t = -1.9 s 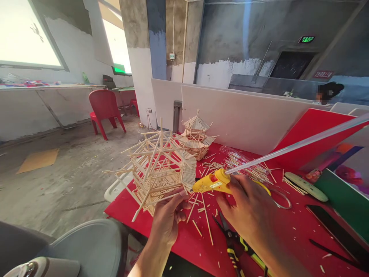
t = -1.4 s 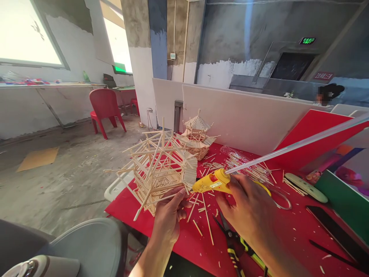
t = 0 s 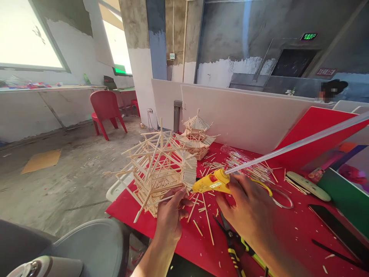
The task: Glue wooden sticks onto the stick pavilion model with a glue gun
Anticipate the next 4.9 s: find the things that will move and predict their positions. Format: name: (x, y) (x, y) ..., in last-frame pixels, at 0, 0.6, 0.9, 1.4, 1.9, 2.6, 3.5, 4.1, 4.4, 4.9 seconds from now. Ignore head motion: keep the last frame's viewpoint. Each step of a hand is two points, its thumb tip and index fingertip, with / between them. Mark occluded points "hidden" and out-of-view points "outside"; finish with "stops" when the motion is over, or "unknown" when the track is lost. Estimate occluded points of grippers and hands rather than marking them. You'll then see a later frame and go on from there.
yellow hot glue gun: (214, 182) (212, 182) (210, 183) (203, 181) (203, 182) (204, 186) (208, 188) (204, 184) (202, 181) (206, 186)
right hand: (224, 187)/(223, 178) (223, 187)/(221, 177) (222, 186)/(218, 177) (217, 185)/(214, 176) (218, 185)/(213, 176) (218, 188)/(215, 180) (222, 191)/(218, 183) (217, 186)/(215, 179) (216, 183)/(212, 176) (220, 188)/(216, 181)

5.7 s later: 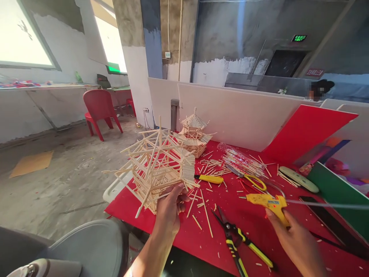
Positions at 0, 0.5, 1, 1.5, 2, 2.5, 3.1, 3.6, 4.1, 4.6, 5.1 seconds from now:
yellow hot glue gun: (271, 203) (280, 218) stops
right hand: (267, 211)/(272, 212) (227, 211)/(224, 211) (187, 192)/(186, 193) (185, 191)/(182, 194) (186, 188)/(182, 193) (188, 187)/(182, 193) (187, 189)/(181, 191) (190, 194)/(191, 197) (194, 190)/(196, 181) (195, 189)/(197, 178) (194, 190)/(197, 178)

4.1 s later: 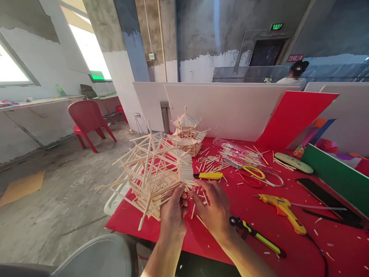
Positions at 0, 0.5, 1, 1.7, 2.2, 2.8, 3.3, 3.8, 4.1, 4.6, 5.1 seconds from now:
left hand: (185, 184)/(183, 191) (186, 183)/(184, 189) (186, 183)/(184, 190) (185, 184)/(184, 190) (193, 214)/(190, 220) (194, 216)/(191, 213) (199, 221)/(196, 216) (189, 215)/(185, 229) (191, 220)/(188, 226) (194, 215)/(192, 225) (199, 206)/(197, 207)
right hand: (194, 192)/(195, 182) (195, 191)/(196, 179) (194, 192)/(196, 179) (195, 193)/(200, 175) (209, 219)/(209, 222) (197, 217)/(196, 221) (208, 201)/(208, 208) (221, 193)/(220, 193) (218, 197)/(216, 198) (212, 196)/(211, 197) (207, 202)/(204, 203)

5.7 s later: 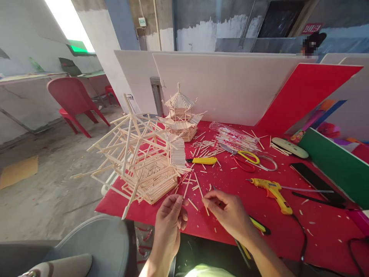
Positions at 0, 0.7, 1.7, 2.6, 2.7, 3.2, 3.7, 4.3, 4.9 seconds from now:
short wooden stick: (206, 208) (189, 203) (186, 201) (184, 194) (184, 194) (185, 193) (184, 191) (182, 179) (182, 174)
left hand: (185, 198)/(183, 200) (189, 204)/(187, 206) (182, 195)/(183, 201) (183, 192)/(183, 195) (183, 191)/(183, 194) (185, 192)/(183, 191) (180, 189)/(178, 185) (169, 175)/(171, 181) (171, 172)/(172, 176)
right hand: (204, 199)/(204, 201) (192, 206)/(189, 211) (190, 201)/(191, 198) (191, 198)/(186, 196) (191, 199)/(184, 194) (192, 199)/(191, 199) (190, 193)/(187, 191) (186, 182)/(185, 178) (184, 176)/(188, 180)

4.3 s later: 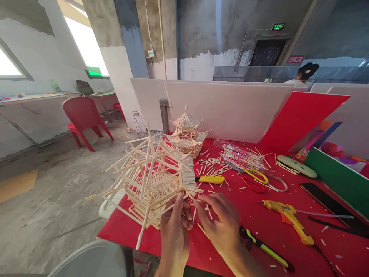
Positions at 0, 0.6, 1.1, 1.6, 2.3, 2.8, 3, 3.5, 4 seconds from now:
short wooden stick: (196, 200) (196, 194) (194, 193) stops
right hand: (200, 203)/(199, 199) (198, 196)/(201, 201) (197, 195)/(195, 200) (198, 195)/(196, 201) (198, 195)/(196, 201) (198, 195)/(196, 201) stops

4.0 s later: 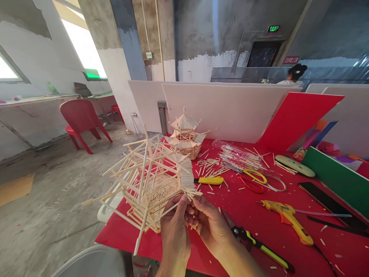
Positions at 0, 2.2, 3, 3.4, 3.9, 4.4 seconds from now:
left hand: (187, 195)/(187, 200) (189, 195)/(187, 198) (189, 195)/(186, 197) (187, 195)/(186, 197) (185, 200)/(184, 198) (198, 220)/(191, 208)
right hand: (195, 200)/(192, 203) (285, 221)/(289, 223) (284, 220)/(285, 220) (284, 220)/(286, 220) (276, 209)/(275, 204) (202, 230)/(195, 222)

